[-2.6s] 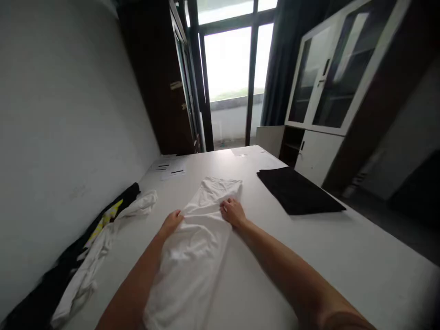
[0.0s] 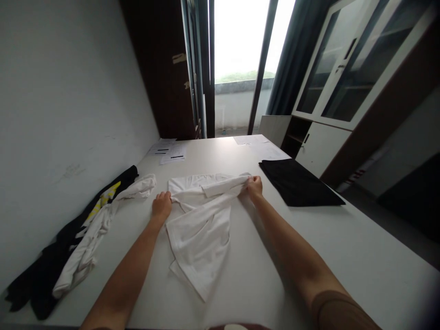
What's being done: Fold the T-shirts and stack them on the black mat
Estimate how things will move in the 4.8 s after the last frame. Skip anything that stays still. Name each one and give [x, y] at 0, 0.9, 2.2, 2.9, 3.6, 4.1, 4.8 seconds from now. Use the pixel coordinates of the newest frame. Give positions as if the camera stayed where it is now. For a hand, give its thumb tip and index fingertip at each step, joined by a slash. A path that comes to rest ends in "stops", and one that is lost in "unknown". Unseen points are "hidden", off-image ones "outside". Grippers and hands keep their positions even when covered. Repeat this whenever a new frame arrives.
white T-shirt: [203, 220] [208, 228] [197, 216] [212, 232] [212, 243] [196, 234] [198, 232]
left hand: [170, 199]/[172, 198] [214, 226]/[217, 217] [178, 203]/[176, 204] [222, 236]/[225, 238] [187, 198]/[182, 191] [170, 191]/[164, 186] [193, 185]/[191, 182]

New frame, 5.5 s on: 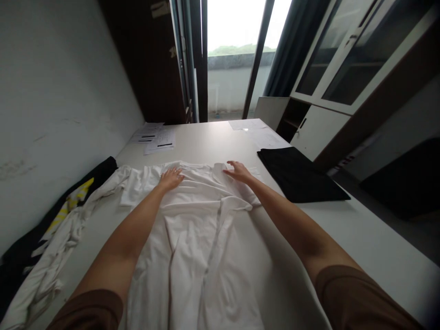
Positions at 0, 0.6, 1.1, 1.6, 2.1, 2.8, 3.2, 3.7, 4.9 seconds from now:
white T-shirt: [199, 234] [200, 219] [207, 215] [199, 218] [200, 218] [196, 216] [198, 216] [194, 216] [188, 215]
left hand: [183, 176]/[180, 170] [185, 168]/[181, 162] [192, 164]/[188, 158] [145, 167]/[142, 165] unknown
right hand: [225, 171]/[227, 165] [239, 157]/[241, 155] [240, 152]/[244, 155] [256, 164]/[259, 161] [264, 165]/[264, 164] [251, 175]/[252, 162] [251, 176]/[248, 171] [249, 165]/[247, 163] [225, 243]/[210, 229]

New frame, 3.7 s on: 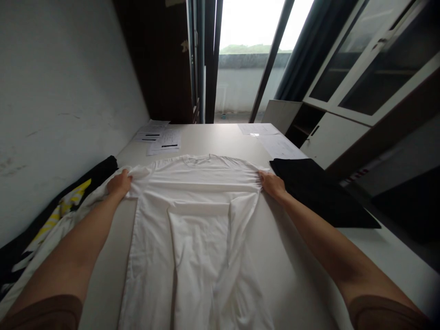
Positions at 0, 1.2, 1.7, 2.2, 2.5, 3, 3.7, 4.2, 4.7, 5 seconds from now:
white T-shirt: [198, 229] [193, 234] [190, 248] [195, 262] [200, 263] [202, 244] [206, 244] [206, 242] [206, 232] [204, 227]
left hand: [133, 177]/[131, 175] [135, 245]/[132, 229] [103, 314]/[115, 286] [83, 299]/[91, 277] [151, 262]/[156, 243] [180, 197]/[176, 187] [178, 199]/[173, 187] [181, 195]/[174, 181] [182, 177]/[177, 169] [182, 169]/[178, 161]
right hand: [262, 176]/[259, 173] [237, 276]/[219, 257] [267, 322]/outside outside [266, 286]/[257, 275] [231, 198]/[233, 191] [231, 195]/[232, 185] [240, 178]/[242, 172] [239, 171]/[243, 165] [220, 171]/[221, 164]

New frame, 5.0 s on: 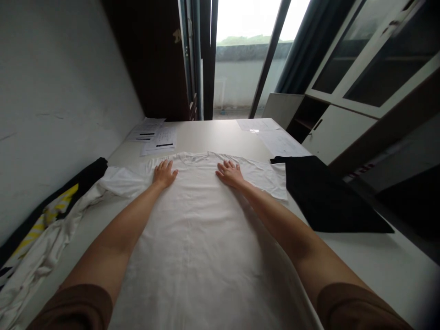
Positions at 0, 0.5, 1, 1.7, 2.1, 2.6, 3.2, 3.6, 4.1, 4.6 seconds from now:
white T-shirt: [201, 231] [195, 238] [199, 230] [201, 231] [198, 235] [201, 241] [202, 248] [202, 246] [198, 246] [203, 244]
left hand: [176, 170]/[172, 161] [181, 165]/[175, 157] [184, 160]/[177, 152] [143, 171]/[143, 167] [122, 192]/[126, 187] [141, 204]/[144, 193] [233, 299]/[246, 275] outside outside [266, 310]/[271, 273]
right hand: [217, 171]/[218, 164] [217, 167]/[220, 159] [217, 161]/[220, 154] [246, 165]/[248, 159] [274, 175]/[271, 167] [264, 187]/[259, 180] [275, 187]/[271, 182] [284, 182]/[286, 183] [280, 176]/[281, 173] [270, 183]/[268, 178]

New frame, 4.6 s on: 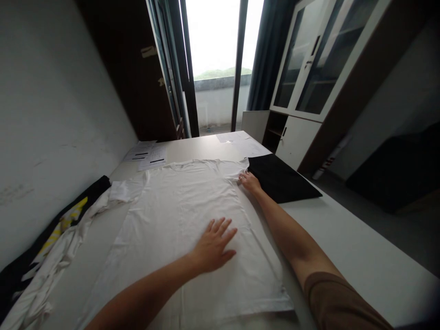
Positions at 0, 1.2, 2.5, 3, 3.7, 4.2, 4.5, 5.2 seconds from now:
left hand: [235, 253]/[237, 230] [236, 264]/[242, 239] [163, 204]/[160, 194] [169, 194]/[163, 187] [238, 202]/[234, 188] [191, 198]/[188, 188] [152, 201]/[148, 193] [232, 203]/[229, 189]
right hand: [241, 177]/[240, 174] [241, 176]/[241, 171] [210, 199]/[209, 188] [224, 181]/[223, 179] [238, 170]/[233, 174] [236, 172]/[232, 176] [233, 173]/[229, 178] [231, 175]/[227, 179]

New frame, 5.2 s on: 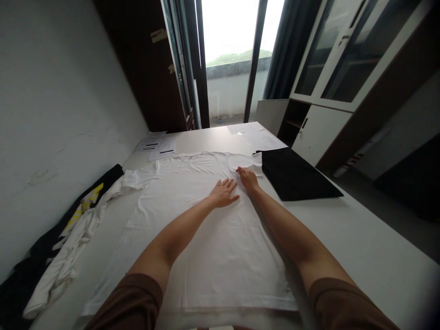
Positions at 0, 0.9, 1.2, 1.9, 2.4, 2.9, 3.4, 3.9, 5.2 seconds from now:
left hand: [239, 197]/[237, 183] [175, 175]/[169, 171] [214, 173]/[209, 166] [162, 182]/[159, 177] [221, 201]/[219, 187] [203, 204]/[205, 192] [157, 198]/[153, 190] [203, 202]/[203, 190] [275, 305]/[289, 282]
right hand: [240, 168]/[236, 172] [231, 174]/[231, 177] [234, 172]/[232, 175] [235, 172]/[234, 175] [235, 173]/[233, 175] [235, 174]/[234, 176] [208, 197]/[204, 189] [232, 178]/[234, 181] [257, 163]/[255, 160]

